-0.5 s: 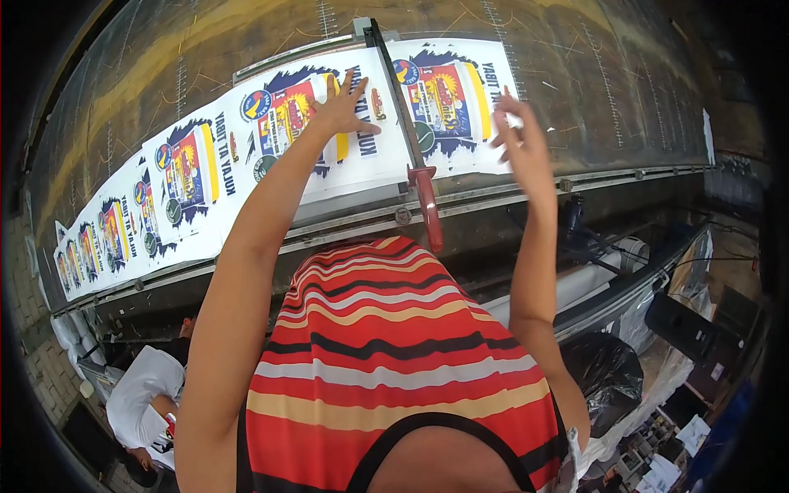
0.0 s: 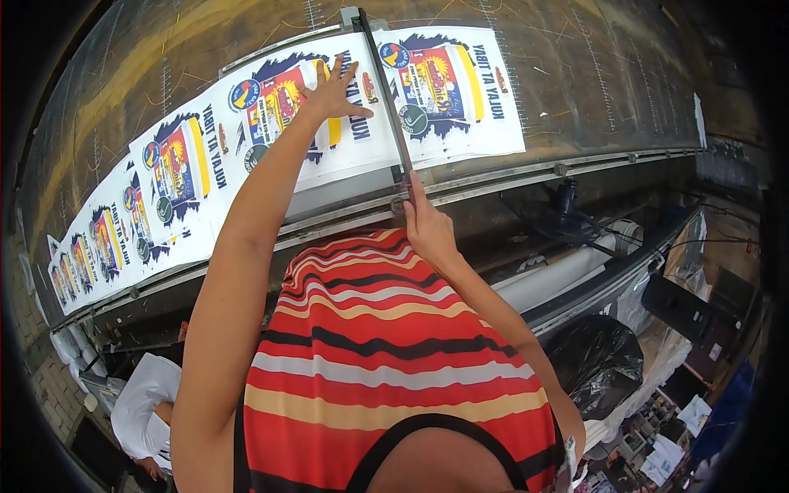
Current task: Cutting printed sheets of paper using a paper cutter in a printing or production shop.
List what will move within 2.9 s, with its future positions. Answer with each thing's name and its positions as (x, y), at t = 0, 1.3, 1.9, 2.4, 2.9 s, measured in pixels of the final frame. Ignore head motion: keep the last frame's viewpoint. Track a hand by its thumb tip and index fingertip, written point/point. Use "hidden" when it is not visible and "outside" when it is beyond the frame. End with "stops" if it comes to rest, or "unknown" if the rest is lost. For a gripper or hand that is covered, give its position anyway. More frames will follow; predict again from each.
paper cutter blade arm with red handle: (393, 121) (391, 113) (387, 105) (381, 109) (394, 116)
white sheet with colorful prints: (269, 123) (328, 104) (311, 111) (297, 116) (297, 116)
right hand: (406, 205)/(417, 172) (470, 88)/(475, 96) (402, 185)/(412, 144) (399, 203)/(412, 169) (395, 113)/(402, 96)

